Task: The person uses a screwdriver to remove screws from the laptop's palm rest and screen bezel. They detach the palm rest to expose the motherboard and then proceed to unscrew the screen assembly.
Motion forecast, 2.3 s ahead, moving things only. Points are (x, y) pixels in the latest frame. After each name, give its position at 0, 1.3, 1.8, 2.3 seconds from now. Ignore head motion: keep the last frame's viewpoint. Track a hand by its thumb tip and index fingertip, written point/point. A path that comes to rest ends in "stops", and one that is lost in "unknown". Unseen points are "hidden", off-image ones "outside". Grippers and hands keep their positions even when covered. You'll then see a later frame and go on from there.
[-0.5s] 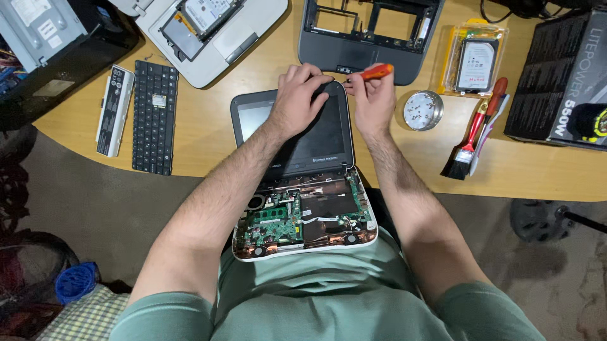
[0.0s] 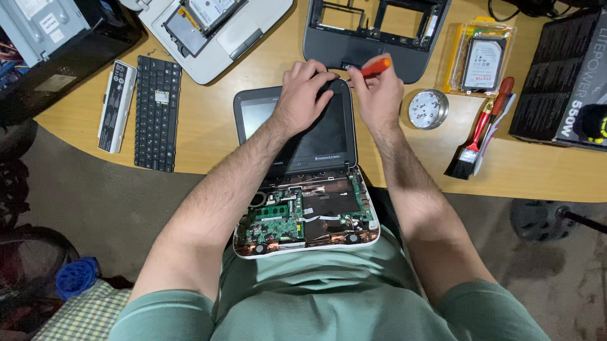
orange-red handled screwdriver: (373, 68) (390, 111) (413, 110) (378, 80)
right hand: (351, 66)/(364, 72) (373, 98)/(378, 95) (395, 98)/(400, 99) (357, 78)/(364, 74)

